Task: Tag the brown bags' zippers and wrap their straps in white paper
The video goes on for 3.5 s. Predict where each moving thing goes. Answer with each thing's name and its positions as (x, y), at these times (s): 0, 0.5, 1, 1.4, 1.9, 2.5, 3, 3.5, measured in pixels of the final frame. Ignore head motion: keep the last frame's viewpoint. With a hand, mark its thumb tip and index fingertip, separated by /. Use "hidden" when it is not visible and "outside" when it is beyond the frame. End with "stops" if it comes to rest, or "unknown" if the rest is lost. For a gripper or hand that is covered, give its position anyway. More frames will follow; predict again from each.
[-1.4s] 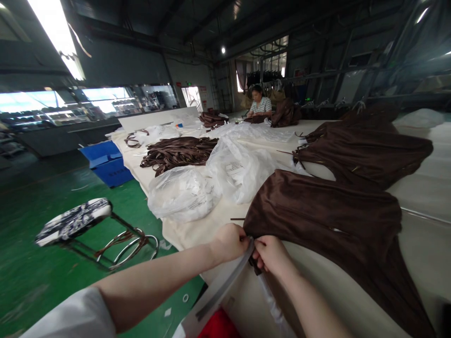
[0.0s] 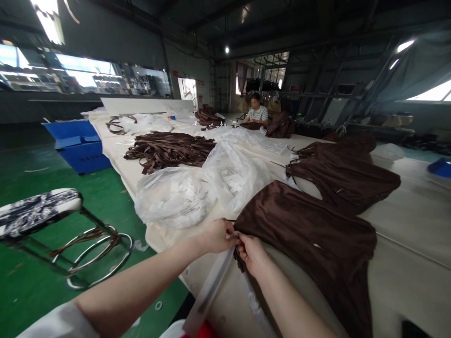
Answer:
brown leather shoulder bag: (310, 235) (312, 234) (303, 227) (302, 226) (300, 227) (290, 224) (293, 225) (298, 228)
strap in white paper sleeve: (210, 289) (215, 285) (196, 273) (193, 279) (190, 287) (194, 272) (179, 276) (181, 274)
left hand: (237, 240)/(232, 241) (238, 237)/(233, 241) (228, 249)/(221, 254) (236, 248)/(238, 256) (220, 248)/(214, 252) (214, 239)/(210, 251) (219, 230)/(215, 244) (217, 231)/(219, 238)
right hand: (236, 232)/(240, 238) (242, 229)/(240, 235) (246, 223)/(244, 238) (238, 226)/(240, 243) (225, 229)/(231, 234) (222, 227)/(227, 236) (222, 228)/(229, 238) (223, 232)/(223, 240)

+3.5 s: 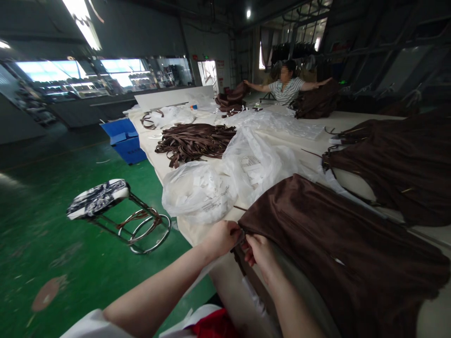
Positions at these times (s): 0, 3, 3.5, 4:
brown leather shoulder bag: (338, 242) hidden hidden (324, 238)
strap in white paper sleeve: (203, 273) hidden hidden (192, 283)

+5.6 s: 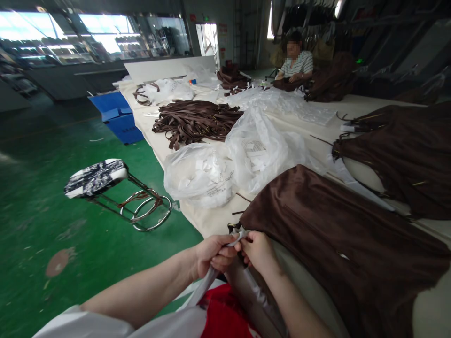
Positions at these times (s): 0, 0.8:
strap in white paper sleeve: (205, 284) (198, 248)
left hand: (239, 237)/(237, 251) (238, 251)/(243, 247)
right hand: (237, 239)/(239, 247) (242, 235)/(247, 252)

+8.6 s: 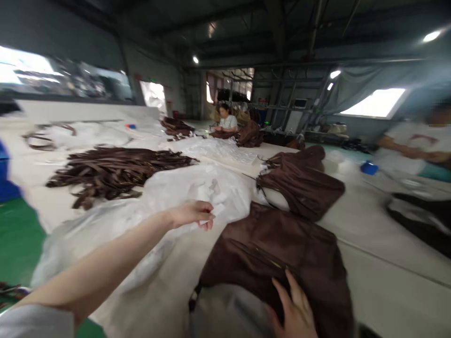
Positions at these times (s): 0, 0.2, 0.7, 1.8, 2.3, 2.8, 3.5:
brown leather shoulder bag: (278, 258) (269, 257) stops
small white paper piece: (204, 220) (280, 296) outside outside outside outside outside
left hand: (216, 220)/(210, 223) (282, 313)/(277, 315) outside outside outside outside outside
right hand: (270, 300)/(271, 281) (296, 322)/(286, 303) unknown

